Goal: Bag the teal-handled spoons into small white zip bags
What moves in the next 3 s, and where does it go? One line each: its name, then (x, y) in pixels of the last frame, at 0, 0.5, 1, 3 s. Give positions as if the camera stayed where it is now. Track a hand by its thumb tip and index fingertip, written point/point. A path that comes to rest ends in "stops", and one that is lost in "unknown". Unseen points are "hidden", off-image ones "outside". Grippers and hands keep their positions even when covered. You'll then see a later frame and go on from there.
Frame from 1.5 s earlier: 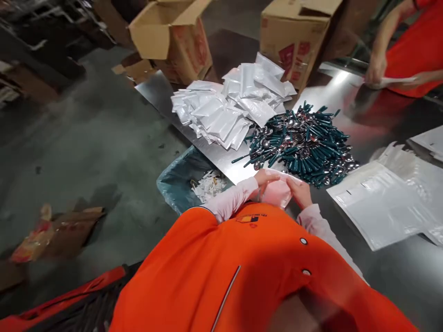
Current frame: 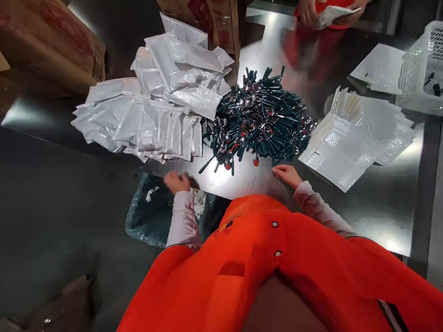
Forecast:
left hand: (186, 174)/(181, 169) (259, 159)/(261, 156) (255, 147)/(271, 138) (277, 148)/(273, 144)
right hand: (270, 171)/(271, 172) (271, 187)/(272, 188) (276, 187)/(275, 188) (279, 147)/(276, 150)

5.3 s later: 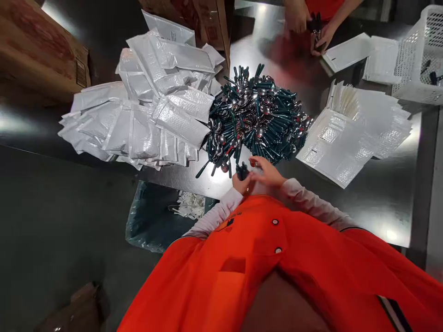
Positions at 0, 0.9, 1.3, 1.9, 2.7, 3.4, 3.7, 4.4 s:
bunch of teal-handled spoons: (242, 172) (243, 162) (242, 162) (271, 163) (246, 155) (254, 159) (265, 165) (266, 167)
left hand: (252, 168)/(248, 172) (257, 165)/(248, 166) (253, 169)/(246, 167) (274, 174)/(270, 168) (261, 141)/(250, 157) (275, 160)/(259, 163) (277, 173)/(267, 171) (264, 178)/(264, 171)
right hand: (247, 176)/(248, 161) (268, 156)/(270, 154) unknown

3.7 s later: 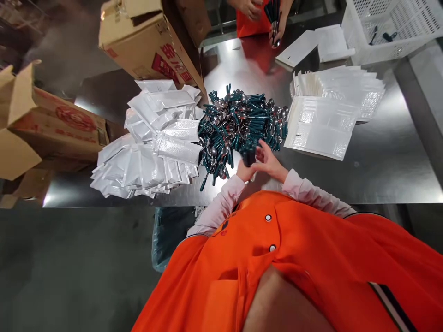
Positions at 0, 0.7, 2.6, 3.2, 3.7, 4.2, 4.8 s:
white padded bag: (319, 127) (322, 126) hidden (249, 194) (253, 185) (256, 176) (252, 175)
bunch of teal-handled spoons: (248, 158) (256, 161) hidden (251, 178) (251, 177) hidden hidden
left hand: (263, 162)/(253, 163) (257, 171)/(256, 166) (258, 163)/(265, 145) (249, 181)/(253, 174) (244, 184)/(241, 181) (245, 174)/(233, 172) (248, 155)/(249, 155)
right hand: (250, 157)/(251, 148) (293, 139)/(301, 133) (241, 166)/(239, 164) (251, 189)/(248, 177) (259, 172)/(254, 173) (262, 158)/(257, 164) (251, 160)/(248, 159)

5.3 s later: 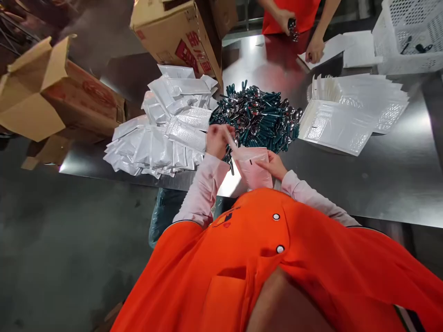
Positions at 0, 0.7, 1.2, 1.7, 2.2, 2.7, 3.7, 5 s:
white padded bag: (254, 168) (260, 171) (261, 174) (166, 137) (134, 135) stops
pile of filled white bags: (150, 148) (150, 148) (150, 148) (150, 148) (157, 153) (138, 148) (134, 143) (134, 143)
left hand: (221, 122)/(218, 128) (245, 159)/(247, 159) (253, 164)/(253, 164) (156, 125)/(142, 125) (197, 153)/(179, 146) (174, 147)/(157, 140) (204, 160)/(202, 155) (254, 139)/(262, 132)
right hand: (254, 160)/(256, 155) (269, 159)/(266, 157) (261, 155)/(262, 156) (222, 168)/(225, 165) (224, 172)/(229, 174) (230, 165)/(233, 167) (252, 188)/(253, 187) (277, 172)/(276, 173)

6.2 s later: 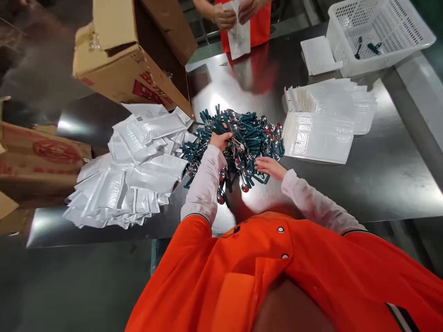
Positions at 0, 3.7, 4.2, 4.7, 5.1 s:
bunch of teal-handled spoons: (223, 132) (271, 212) (270, 213) (255, 193) (228, 195)
right hand: (253, 163)/(254, 159) (255, 233)/(269, 181) (255, 232)/(268, 183) (263, 209)/(266, 173) (259, 207)/(265, 202)

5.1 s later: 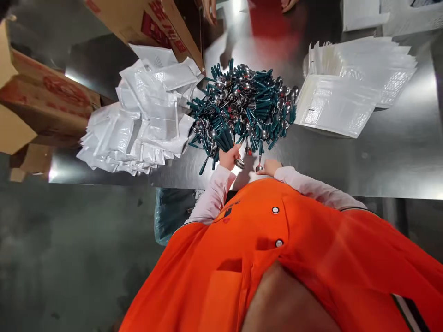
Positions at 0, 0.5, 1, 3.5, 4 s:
white padded bag: (336, 106) (336, 106) (336, 106) (259, 166) (250, 182)
bunch of teal-handled spoons: (229, 148) (238, 160) (261, 155) (227, 131) (250, 164)
left hand: (242, 142)/(234, 148) (245, 151)/(244, 152) (268, 170)/(265, 161) (257, 141)/(260, 138) (249, 143)/(252, 137)
right hand: (258, 171)/(265, 167) (255, 161)/(260, 165) (254, 158)/(249, 149) (246, 153)/(245, 148) (243, 182)/(240, 163)

